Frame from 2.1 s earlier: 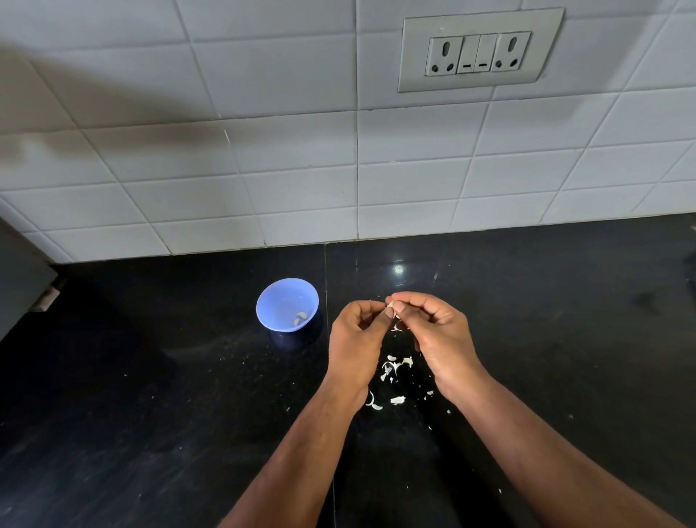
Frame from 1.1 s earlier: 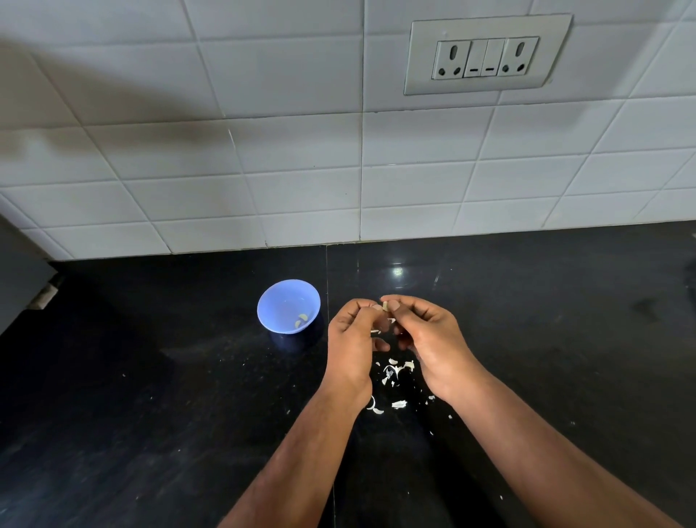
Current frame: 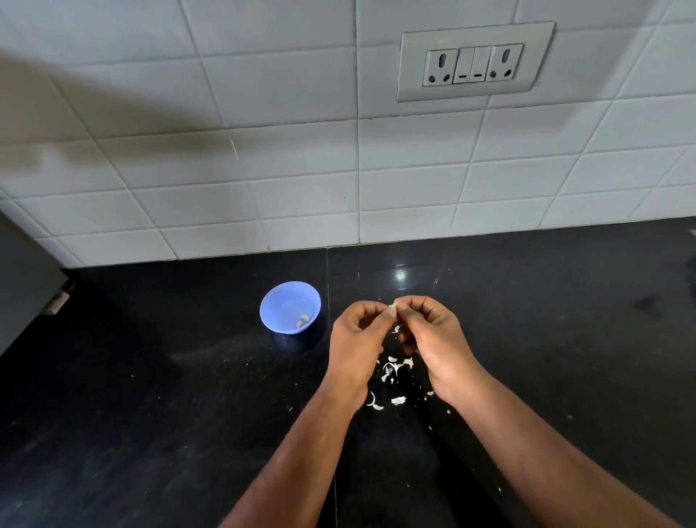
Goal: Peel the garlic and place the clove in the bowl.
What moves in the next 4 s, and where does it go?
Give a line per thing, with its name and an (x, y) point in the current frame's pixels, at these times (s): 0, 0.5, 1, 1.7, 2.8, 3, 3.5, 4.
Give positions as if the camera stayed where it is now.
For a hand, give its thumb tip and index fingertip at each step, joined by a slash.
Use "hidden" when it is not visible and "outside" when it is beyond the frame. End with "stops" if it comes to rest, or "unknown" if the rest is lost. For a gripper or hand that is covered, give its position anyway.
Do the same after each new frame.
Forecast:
small garlic clove: (394, 308) (396, 306) (385, 312) (404, 305) (394, 308) (389, 309) (372, 309) (375, 316)
left hand: (391, 309)/(391, 310) (389, 306)/(394, 306) (381, 310)/(382, 315) (392, 326)/(386, 335) (389, 308)/(392, 306) (389, 312)/(394, 314) (371, 313)/(371, 306) (371, 316)/(372, 317)
right hand: (399, 306)/(393, 305) (402, 304)/(396, 304) (391, 315)/(380, 313) (409, 303)/(402, 310) (400, 310)/(394, 307) (398, 316)/(389, 313) (412, 316)/(408, 328) (384, 321)/(375, 303)

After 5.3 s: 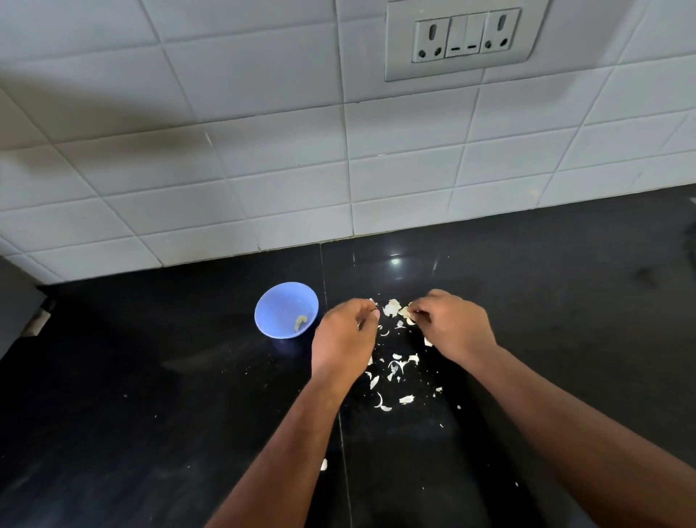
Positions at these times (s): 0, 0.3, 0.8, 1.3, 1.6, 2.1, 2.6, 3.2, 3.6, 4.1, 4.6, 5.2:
small garlic clove: (407, 312) (411, 315) (418, 308) (427, 303) (415, 308) (392, 310) (372, 329) (370, 331) (377, 313) (382, 317) (389, 335) (391, 332)
left hand: (374, 309)/(376, 305) (379, 307)/(385, 308) (415, 307)/(417, 310) (415, 311)/(425, 307) (407, 300)/(415, 301) (386, 301)/(394, 313) (337, 310)/(344, 326) (356, 328)/(363, 338) (375, 310)/(386, 319) (382, 320)/(392, 321) (382, 336)/(396, 342) (390, 331)/(402, 344)
right hand: (414, 311)/(409, 310) (415, 314)/(413, 313) (417, 319)/(415, 298) (428, 293)/(424, 287) (416, 300)/(413, 289) (396, 315)/(389, 312) (376, 331)/(376, 335) (374, 325)/(368, 328) (385, 310)/(376, 309) (386, 316)/(378, 318) (393, 333)/(381, 322) (393, 331)/(388, 333)

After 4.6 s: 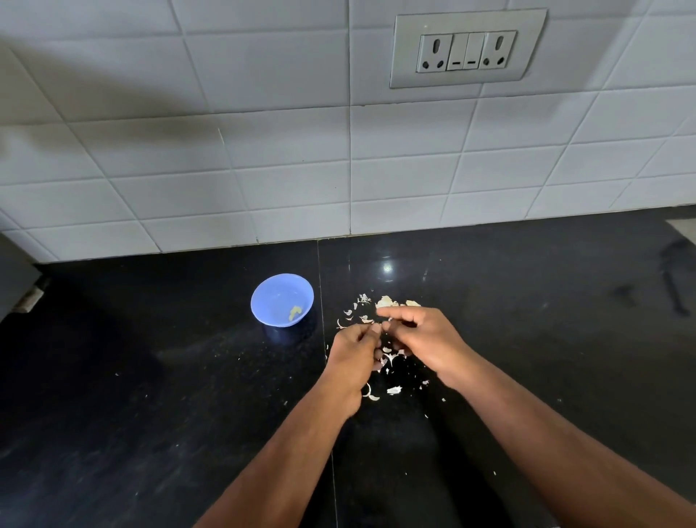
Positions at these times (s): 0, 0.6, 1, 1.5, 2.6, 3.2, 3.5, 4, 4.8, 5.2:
small garlic clove: (382, 327) (384, 322) (388, 311) (382, 304) (376, 296) (375, 303) (377, 304) (371, 308) (386, 313) (377, 309)
left hand: (375, 327)/(387, 334) (383, 321)/(394, 334) (375, 325)/(379, 326) (376, 311)/(385, 313) (373, 300)/(379, 298) (367, 302)/(372, 311) (371, 302)/(377, 309) (360, 305)/(371, 309) (380, 312)/(387, 312) (372, 309)/(384, 310)
right hand: (385, 324)/(375, 313) (385, 322)/(381, 324) (391, 306)/(386, 306) (390, 294)/(377, 297) (383, 299)/(377, 292) (384, 305)/(374, 301) (383, 304)/(371, 297) (376, 307)/(372, 322) (384, 313)/(405, 329) (391, 315)/(391, 319)

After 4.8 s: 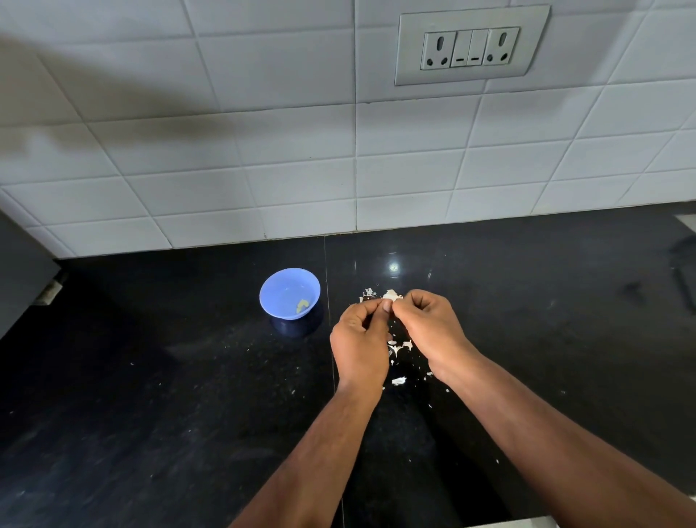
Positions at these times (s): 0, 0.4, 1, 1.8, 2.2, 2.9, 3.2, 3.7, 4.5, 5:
small garlic clove: (390, 304) (382, 300) (373, 297) (383, 295) (381, 296) (394, 294) (395, 291) (400, 291) (394, 286) (397, 282)
left hand: (384, 304)/(391, 303) (377, 300)/(388, 302) (367, 296)/(376, 297) (379, 292)/(389, 295) (374, 291)/(388, 300) (396, 297)/(395, 287) (391, 295)/(398, 301) (394, 290)/(397, 294) (391, 285)/(395, 287) (388, 281)/(391, 286)
right hand: (389, 304)/(409, 319) (395, 306)/(395, 310) (384, 303)/(375, 291) (391, 297)/(387, 291) (392, 302)/(382, 288) (403, 292)/(399, 290) (403, 290)/(397, 292) (406, 290)/(395, 287) (399, 291)/(393, 282) (404, 285)/(393, 272)

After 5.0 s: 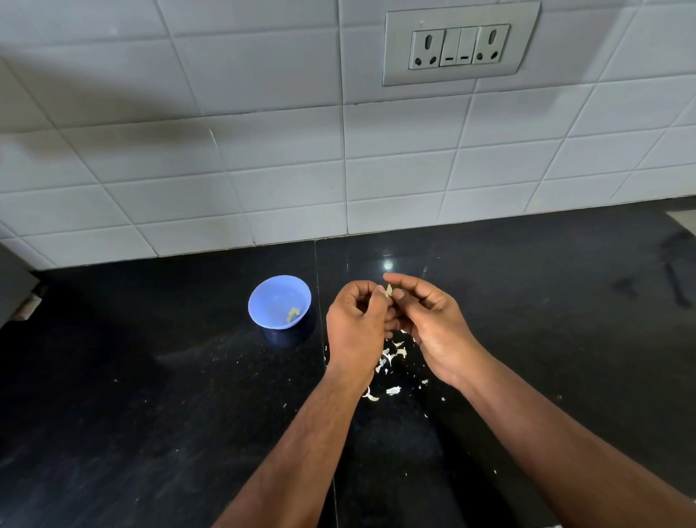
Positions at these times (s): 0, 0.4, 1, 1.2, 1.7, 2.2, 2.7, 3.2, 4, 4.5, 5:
small garlic clove: (389, 291) (396, 290) (384, 313) (369, 314) (298, 300) (325, 301) (328, 284) (320, 284) hidden hidden hidden
left hand: (379, 290)/(383, 295) (372, 304)/(363, 306) (384, 310)/(394, 315) (370, 315)/(374, 311) (276, 317)/(282, 317) (316, 314)/(321, 312) (305, 329)/(313, 325) (308, 326)/(316, 326) (290, 302)/(305, 303) (313, 308)/(326, 309) (336, 322)/(343, 323)
right hand: (396, 294)/(384, 281) (394, 299)/(391, 290) (389, 316)/(389, 313) (374, 314)/(367, 307) (304, 302)/(301, 298) (345, 296)/(336, 291) (344, 277)/(333, 278) (324, 285)/(319, 286) (298, 475)/(301, 426) (358, 356)/(364, 351) (378, 340)/(375, 339)

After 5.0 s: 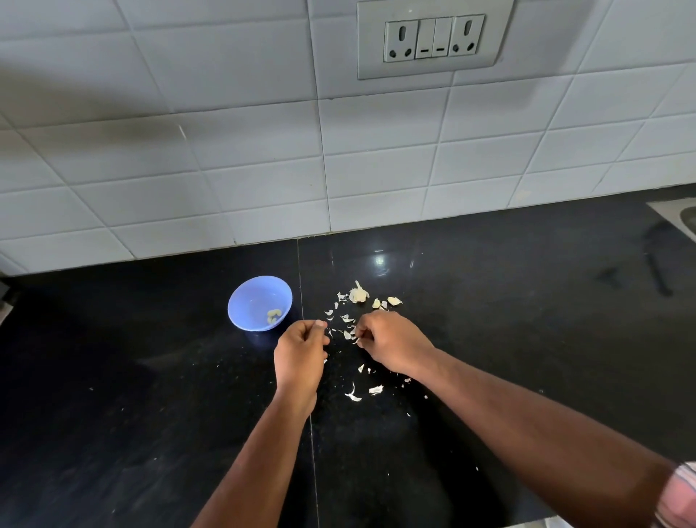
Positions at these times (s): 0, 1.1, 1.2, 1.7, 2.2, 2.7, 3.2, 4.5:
small garlic clove: hidden (353, 321) (351, 321) (345, 312) (350, 310) (347, 309) (347, 308) (266, 289)
left hand: (317, 322)/(325, 324) (346, 324)/(354, 329) (343, 325)/(353, 329) (339, 321)/(352, 320) (342, 306)/(344, 305) (347, 304)/(352, 306) (343, 304)/(351, 308) (267, 284)/(276, 292)
right hand: (361, 340)/(358, 338) (363, 319)/(357, 320) (359, 321)/(355, 322) (348, 319)/(342, 304) (347, 313)/(349, 326) (352, 314)/(347, 315) (353, 310)/(351, 318) (363, 312)/(378, 330)

